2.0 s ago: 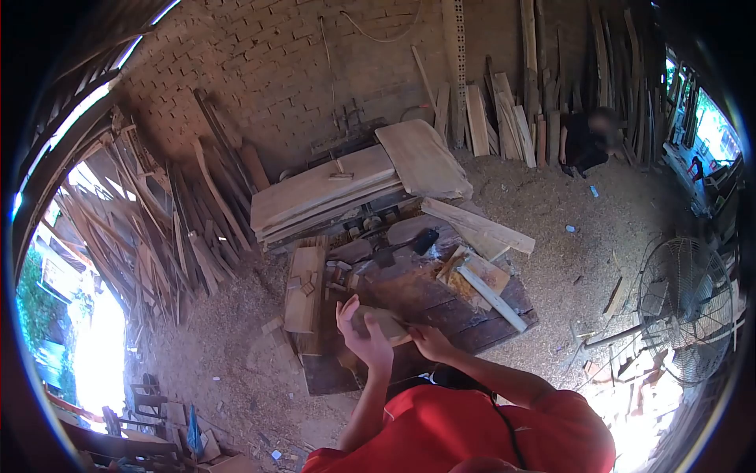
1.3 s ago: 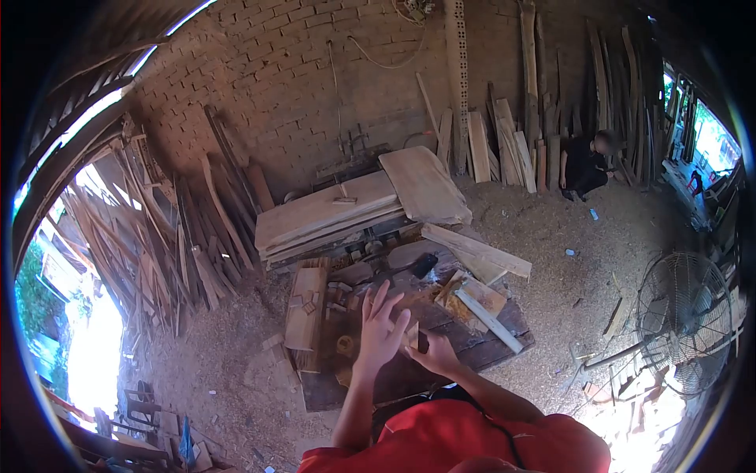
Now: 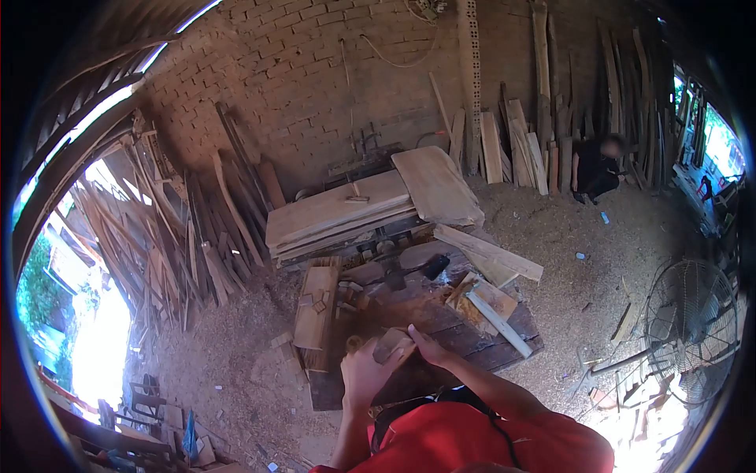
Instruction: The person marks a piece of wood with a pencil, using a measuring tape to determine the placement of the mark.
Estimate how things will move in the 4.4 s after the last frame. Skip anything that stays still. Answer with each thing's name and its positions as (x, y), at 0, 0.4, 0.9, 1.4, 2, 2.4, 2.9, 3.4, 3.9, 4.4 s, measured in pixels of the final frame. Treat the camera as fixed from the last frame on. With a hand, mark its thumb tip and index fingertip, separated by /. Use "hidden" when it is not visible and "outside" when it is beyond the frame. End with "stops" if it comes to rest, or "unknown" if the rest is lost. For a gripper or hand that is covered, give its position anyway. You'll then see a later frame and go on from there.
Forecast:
notched wooden board: (393, 345) (373, 351) (363, 360) (369, 358) (374, 356) (377, 353) (382, 353) (368, 359) (361, 361) (360, 361)
left hand: (400, 351)/(382, 348) (368, 353)/(354, 349) (350, 361)/(337, 361) (359, 364)/(344, 365) (366, 364)/(352, 363) (370, 359)/(356, 358) (375, 358)/(360, 358) (353, 362)/(339, 364) (350, 359)/(338, 361) (340, 361)/(330, 365)
right hand: (410, 328)/(395, 335) (393, 332)/(379, 332) (381, 347)/(375, 336) (381, 353)/(368, 340) (404, 332)/(395, 332) (403, 338)/(398, 332) (406, 332)/(405, 337) (385, 334)/(383, 339) (361, 347)/(356, 349) (421, 329)/(424, 335)

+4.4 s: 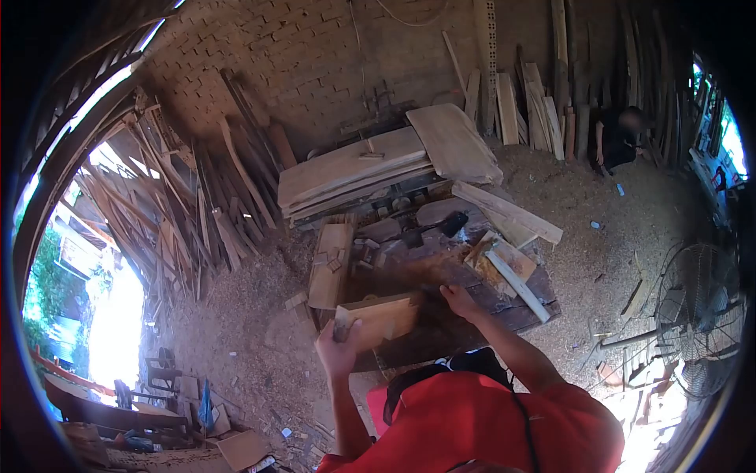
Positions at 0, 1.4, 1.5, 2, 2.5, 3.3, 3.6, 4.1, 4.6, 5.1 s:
notched wooden board: (379, 320) (446, 320) stops
paintbrush with yellow handle: hidden (369, 337) (369, 337) (369, 339) (366, 317) (487, 296) (461, 307) (417, 342) (432, 335) (465, 309)
left hand: (358, 321)/(347, 325) (407, 335)/(402, 350) (406, 334)/(400, 349) (384, 349)/(362, 340) (376, 346)/(351, 328) (422, 354)/(389, 319) (422, 358)/(389, 322) (416, 352)/(390, 324) stops
right hand: (440, 288)/(442, 295) (527, 303)/(536, 293) (527, 304)/(535, 294) (527, 303)/(534, 294) (513, 289)/(517, 276) (470, 304)/(471, 293) (453, 307)/(452, 297) (422, 329)/(411, 314) (438, 324)/(430, 309) (465, 311)/(459, 301)

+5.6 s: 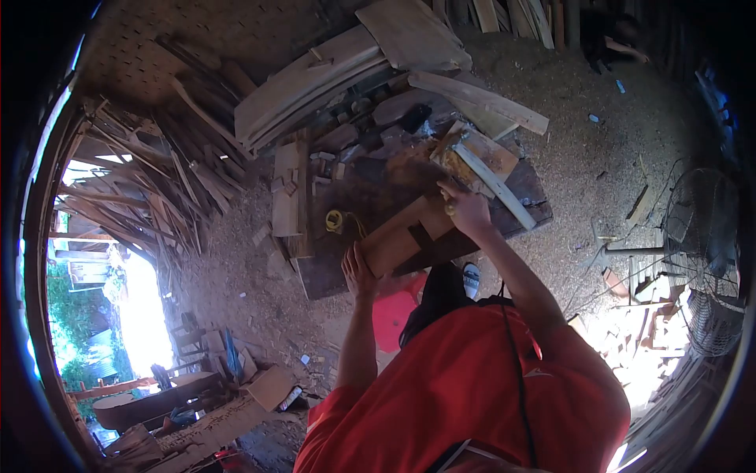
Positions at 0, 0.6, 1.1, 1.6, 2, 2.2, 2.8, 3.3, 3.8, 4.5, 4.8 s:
paintbrush with yellow handle: (450, 200) (419, 197) (400, 218) (377, 269) (375, 257) (390, 245) (391, 214) (387, 218) (379, 241) (415, 229) (490, 209)
left hand: (386, 269)/(355, 242) (388, 269)/(357, 243) (388, 268)/(356, 244) (381, 263)/(354, 244) (384, 262)/(353, 244) (386, 266)/(356, 244) (389, 267)/(356, 244) (388, 266)/(356, 244) (388, 269)/(355, 243) (392, 269)/(363, 240) (399, 279)/(390, 248)
right hand: (450, 207)/(439, 186) (420, 219)/(412, 203) (406, 231)/(393, 213) (381, 277)/(374, 274) (382, 265)/(376, 259) (393, 253)/(387, 248) (394, 224)/(394, 223) (392, 230)/(397, 229) (387, 240)/(381, 233) (416, 239)/(407, 227) (477, 218)/(475, 204)

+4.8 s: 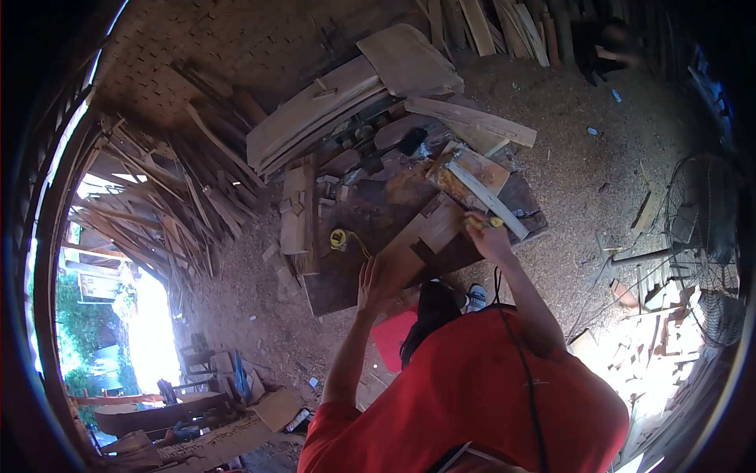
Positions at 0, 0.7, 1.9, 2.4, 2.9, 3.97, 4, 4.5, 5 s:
notched wooden board: (417, 241) (408, 238) (403, 238) (401, 236) (404, 236) (402, 250) stops
paintbrush with yellow handle: (482, 220) (423, 206) (376, 274) (373, 264) (376, 276) (401, 228) (402, 219) (373, 198) (383, 246)
left hand: (399, 293)/(390, 263) (388, 287)/(374, 275) (387, 287)/(375, 278) (385, 284)/(374, 278) (385, 288)/(374, 280) (397, 300)/(370, 294) (397, 299)/(367, 293) (416, 304)/(371, 291) (407, 300)/(366, 285)
right hand: (469, 229)/(468, 216) (421, 210)/(411, 197) (386, 279)/(370, 270) (384, 273)/(370, 264) (388, 282)/(372, 277) (404, 235)/(394, 229) (405, 224)/(395, 218) (389, 219)/(382, 215) (389, 238)/(381, 236)

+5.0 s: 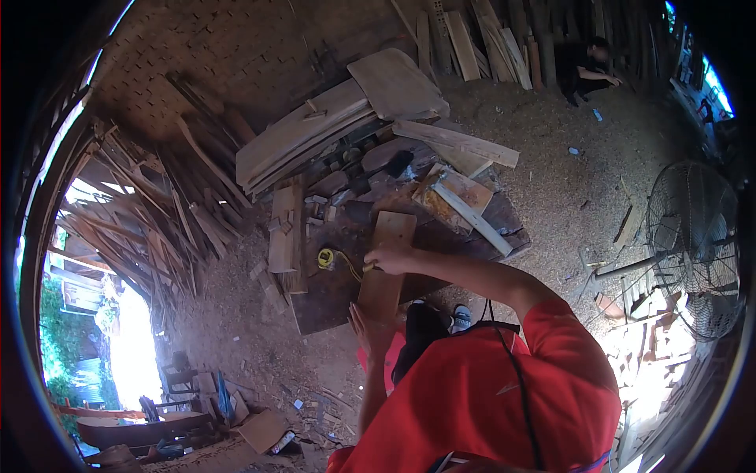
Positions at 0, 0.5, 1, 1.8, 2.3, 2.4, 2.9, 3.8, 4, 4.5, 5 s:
paintbrush with yellow handle: (371, 265) (364, 223) (385, 252) (373, 276) (387, 294) (379, 265) (415, 255) (429, 262) (430, 262) (394, 251) (373, 285)
left hand: (395, 318)/(354, 303) (393, 318)/(355, 304) (394, 313)/(353, 304) (396, 314)/(350, 305) (395, 313)/(351, 306) (396, 315)/(352, 306) (386, 298)/(358, 286) (402, 261)/(385, 243) (402, 261)/(386, 243) (395, 278)/(365, 263) (375, 302)/(346, 295)
right hand: (377, 257)/(368, 255) (379, 235)/(368, 232) (393, 248)/(380, 241) (382, 284)/(369, 282) (384, 285)/(373, 280) (385, 269)/(374, 265) (408, 262)/(397, 252) (422, 265)/(414, 251) (422, 264)/(414, 250) (394, 255)/(383, 247) (386, 287)/(374, 284)

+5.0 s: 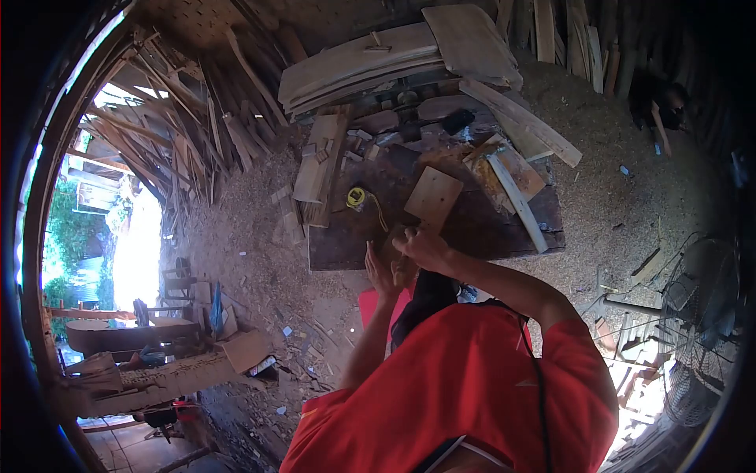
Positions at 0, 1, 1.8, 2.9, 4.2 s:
paintbrush with yellow handle: (399, 240) (439, 196) (423, 266) (438, 223) (424, 237)
left hand: (396, 258)/(368, 243) (394, 251)/(381, 236) (417, 262)/(388, 235) (424, 270)/(383, 236) (415, 269)/(378, 237)
right hand: (412, 246)/(401, 239) (440, 199)/(427, 182) (425, 257)/(409, 242) (438, 212)/(421, 198) (426, 224)/(408, 210)

